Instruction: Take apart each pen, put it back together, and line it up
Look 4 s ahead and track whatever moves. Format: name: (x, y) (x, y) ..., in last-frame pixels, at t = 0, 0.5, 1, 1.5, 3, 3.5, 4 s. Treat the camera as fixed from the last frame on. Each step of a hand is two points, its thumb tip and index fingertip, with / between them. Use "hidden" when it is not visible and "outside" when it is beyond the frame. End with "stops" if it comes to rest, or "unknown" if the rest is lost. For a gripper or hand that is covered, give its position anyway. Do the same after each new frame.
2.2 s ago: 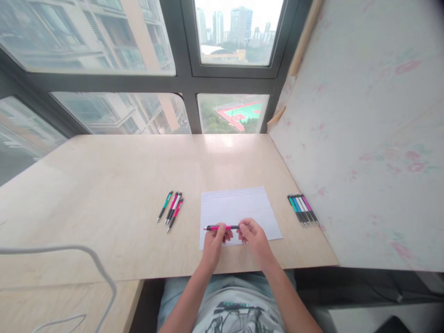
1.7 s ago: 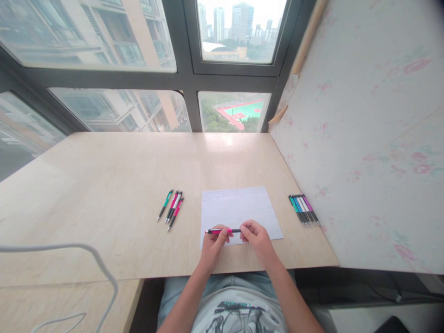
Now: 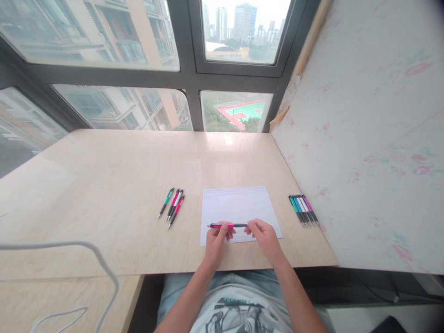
pink retractable pen: (221, 226) (221, 225) (221, 225) (219, 224) (212, 220) stops
black pen grip section: (239, 226) (239, 224) (239, 225) (237, 224) (249, 208) (252, 215) (246, 208)
left hand: (226, 224)/(233, 229) (225, 223)/(232, 228) (225, 223)/(232, 228) (224, 222)/(230, 227) (212, 218)/(218, 221) stops
right hand: (248, 221)/(245, 233) (247, 222)/(246, 232) (247, 221)/(246, 234) (247, 220)/(243, 228) (257, 213)/(256, 209) (257, 218)/(256, 217) (251, 214)/(250, 213)

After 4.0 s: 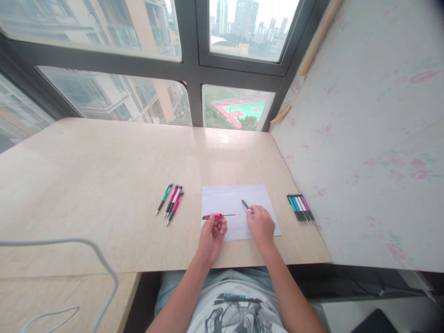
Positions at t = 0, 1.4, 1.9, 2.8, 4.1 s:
right hand: (251, 211)/(250, 211) (244, 211)/(246, 214) (244, 211)/(246, 214) (240, 211)/(236, 216) (250, 215)/(248, 216)

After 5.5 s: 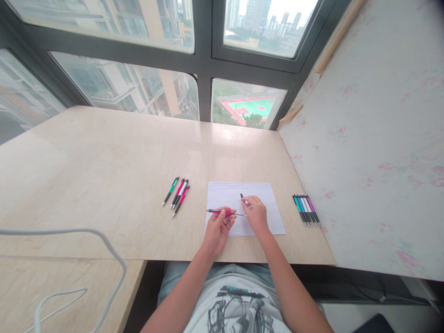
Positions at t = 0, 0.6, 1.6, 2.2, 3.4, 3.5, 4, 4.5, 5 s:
black pen grip section: (243, 199) (243, 206) (252, 215) (244, 217) (248, 213) (246, 212) (244, 212) (243, 213) (242, 215)
left hand: (226, 211)/(228, 210) (228, 212)/(231, 211) (224, 210)/(226, 209) (223, 210)/(226, 209) (223, 210)/(226, 209) (225, 211)/(227, 209) (228, 211)/(231, 210) (233, 215)/(232, 212) (236, 217)/(233, 215)
right hand: (245, 203)/(241, 201) (245, 205)/(244, 205) (256, 213)/(253, 213) (248, 215)/(244, 214) (252, 212)/(251, 210) (250, 212)/(249, 209) (242, 213)/(242, 210) (241, 213)/(241, 210) (249, 210)/(251, 226)

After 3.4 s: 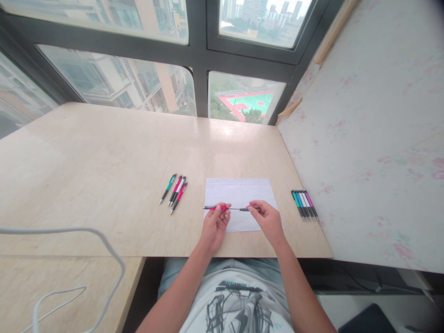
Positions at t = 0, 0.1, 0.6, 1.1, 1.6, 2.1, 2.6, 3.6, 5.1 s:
pink retractable pen: (218, 208) (219, 208) (220, 209) (221, 210) (221, 213) (220, 214) (222, 217) (223, 215) (218, 215)
black pen grip section: (246, 209) (243, 208) (241, 208) (240, 209) (239, 211) (238, 212) (239, 214) (243, 212) (238, 214)
left hand: (221, 206)/(223, 205) (222, 207)/(224, 205) (225, 208)/(228, 206) (230, 211)/(230, 208) (233, 213)/(231, 211) (233, 214)/(230, 211) (236, 217)/(234, 213) (237, 217)/(235, 213) (229, 214)/(236, 211)
right hand: (250, 208)/(249, 206) (247, 207)/(246, 205) (240, 209)/(240, 206) (239, 209)/(239, 206) (247, 206)/(249, 222) (247, 211)/(246, 220) (246, 205)/(250, 223) (250, 205)/(254, 221) (245, 207)/(250, 225)

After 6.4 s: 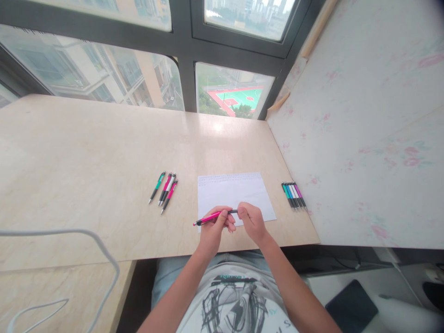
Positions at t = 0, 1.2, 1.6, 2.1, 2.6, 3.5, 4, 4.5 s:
pink retractable pen: (212, 218) (208, 216) (215, 224) (221, 234) (216, 229) (208, 209) (210, 206) (212, 205)
left hand: (228, 211)/(231, 211) (225, 209)/(227, 223) (232, 216)/(226, 228) (234, 222)/(227, 229) (230, 217)/(225, 228) (223, 205)/(227, 201) (218, 204)/(222, 204) (218, 203)/(223, 204)
right hand: (241, 207)/(243, 221) (236, 205)/(239, 224) (235, 203)/(243, 220) (235, 207)/(243, 224) (238, 206)/(244, 225) (235, 209)/(232, 217) (235, 207)/(232, 212) (237, 208)/(234, 210)

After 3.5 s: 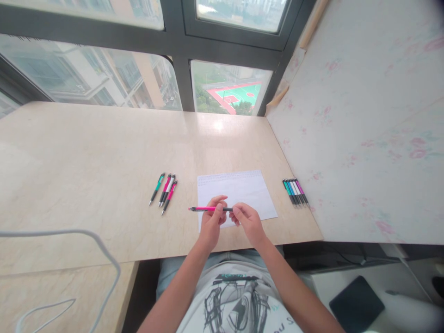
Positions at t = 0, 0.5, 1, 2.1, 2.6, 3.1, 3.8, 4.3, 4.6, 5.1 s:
black pen grip section: (228, 209) (228, 206) (230, 205) (228, 206) (228, 205) (223, 202) (220, 200) (220, 202) (222, 202) (234, 195)
silver pen tip cone: hidden hidden (237, 205) (235, 205) (235, 204) (237, 199) (222, 185) stops
left hand: (222, 205)/(226, 201) (217, 204)/(222, 203) (217, 203)/(223, 204) (220, 209)/(221, 205) (220, 208)/(220, 204) (216, 206)/(216, 202) (213, 204)/(213, 200) (215, 205)/(215, 202) (216, 206)/(216, 202) (212, 204)/(212, 201)
right hand: (235, 209)/(232, 216) (235, 206)/(232, 212) (237, 207)/(234, 209) (236, 207)/(234, 207) (235, 207)/(234, 202) (238, 199)/(238, 198) (223, 187)/(221, 185) (225, 205)/(224, 203) (228, 203)/(228, 201) (240, 195)/(240, 196)

